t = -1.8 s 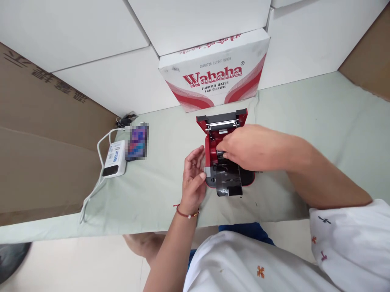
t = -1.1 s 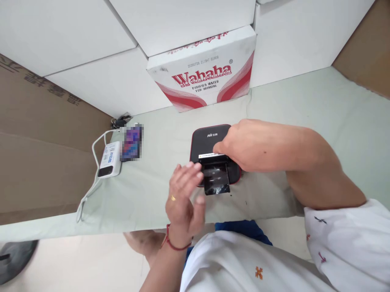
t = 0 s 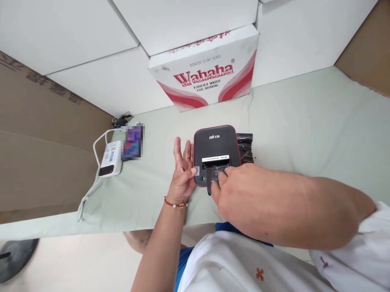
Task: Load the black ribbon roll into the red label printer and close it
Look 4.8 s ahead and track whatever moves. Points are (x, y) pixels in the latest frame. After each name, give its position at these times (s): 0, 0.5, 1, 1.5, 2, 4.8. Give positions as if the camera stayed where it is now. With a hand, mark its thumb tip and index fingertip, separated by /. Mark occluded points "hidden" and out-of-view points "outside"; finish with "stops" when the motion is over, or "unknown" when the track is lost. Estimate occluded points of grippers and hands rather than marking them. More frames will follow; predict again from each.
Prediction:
black ribbon roll: (214, 177) (223, 170) (233, 162) (273, 183) stops
black ribbon roll: (245, 147) (245, 147) (246, 149) (247, 151) (232, 176) (215, 165)
left hand: (200, 168)/(180, 138) (199, 167)/(190, 141) (199, 167)/(194, 142) (198, 166)/(196, 143) (198, 167)/(197, 145) (195, 168)/(194, 146)

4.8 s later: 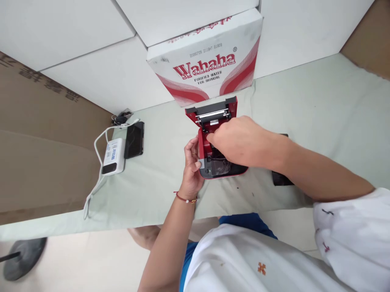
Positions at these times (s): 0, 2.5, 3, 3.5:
left hand: (200, 162)/(197, 140) (195, 155)/(198, 139) stops
right hand: (223, 146)/(222, 148) (226, 150)/(225, 150) (222, 144)/(220, 142) (219, 114)/(208, 116)

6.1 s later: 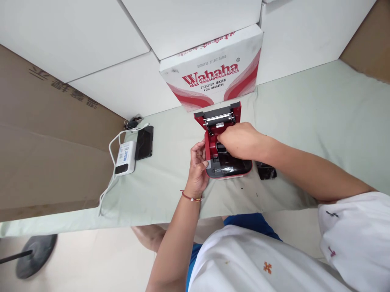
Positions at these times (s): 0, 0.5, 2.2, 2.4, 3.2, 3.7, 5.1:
black ribbon roll: (266, 170) (266, 170) (230, 160) (230, 161) (227, 166) (223, 162) (226, 160)
black ribbon roll: (228, 157) (277, 138) (273, 131) stops
left hand: (209, 161)/(203, 144) (207, 161)/(202, 144) (205, 160)/(203, 145) (211, 172)/(205, 148) (231, 182)/(206, 154) (206, 177)/(198, 149) (211, 161)/(193, 137)
right hand: (228, 144)/(226, 145) (265, 110)/(272, 122) (235, 157)/(234, 162) unknown

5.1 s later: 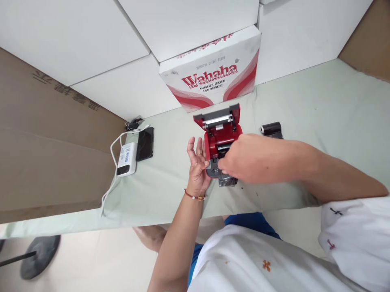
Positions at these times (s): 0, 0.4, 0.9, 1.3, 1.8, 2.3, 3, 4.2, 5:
black ribbon roll: (226, 160) (226, 159) (255, 143) (264, 166) stops
black ribbon roll: (272, 131) (272, 131) (272, 131) (272, 131) (276, 150) (229, 162) (228, 162) (227, 168) (228, 161)
left hand: (211, 161)/(193, 138) (211, 160)/(201, 142) (209, 160)/(204, 143) (208, 160)/(204, 144) (209, 160)/(204, 144) (209, 160)/(204, 144) (208, 160)/(204, 145) (209, 161)/(205, 154) (210, 161)/(200, 143)
right hand: (235, 164)/(237, 171) (228, 147)/(227, 148) (254, 125)/(247, 122) (261, 128)/(253, 123) (275, 144)/(265, 139) (228, 146)/(226, 146) (227, 150)/(227, 153) (243, 148)/(250, 153) (229, 146)/(228, 148)

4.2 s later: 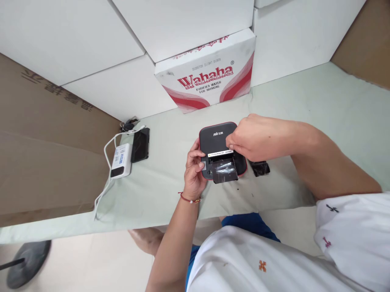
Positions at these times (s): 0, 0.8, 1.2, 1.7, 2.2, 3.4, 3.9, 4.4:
black ribbon roll: (260, 168) (260, 168) (260, 168) (260, 168) (262, 157) (222, 159) (219, 149) (220, 158)
black ribbon roll: (224, 170) (224, 162) (222, 156) (277, 145) (268, 128) stops
left hand: (205, 162)/(201, 155) (207, 162)/(197, 145) (207, 162)/(198, 145) (207, 162)/(200, 145) (206, 162)/(200, 146) (203, 162)/(200, 146) (203, 165)/(193, 148) (227, 168)/(225, 157)
right hand: (240, 149)/(246, 154) (225, 148)/(225, 149) (227, 149)/(221, 148) (276, 125)/(270, 125) (267, 145)/(253, 147) (225, 148)/(223, 152) (223, 116)/(206, 102) (226, 124)/(210, 109)

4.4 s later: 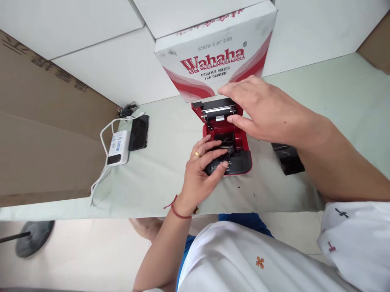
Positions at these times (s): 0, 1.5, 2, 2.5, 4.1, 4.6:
black ribbon roll: (222, 154) (219, 161) (220, 164) (225, 157) (267, 145) (259, 156)
black ribbon roll: (288, 158) (288, 158) (288, 158) (288, 158) (288, 158) (285, 146)
left hand: (229, 165)/(228, 153) (194, 156)/(205, 146) (207, 159)/(182, 123) (207, 158)/(192, 126) (205, 157)/(204, 132) (205, 156)/(204, 132)
right hand: (231, 116)/(214, 97) (238, 156)/(245, 158) (252, 163)/(249, 166) (244, 168)/(241, 174) (265, 119)/(271, 127) (270, 129)/(275, 126)

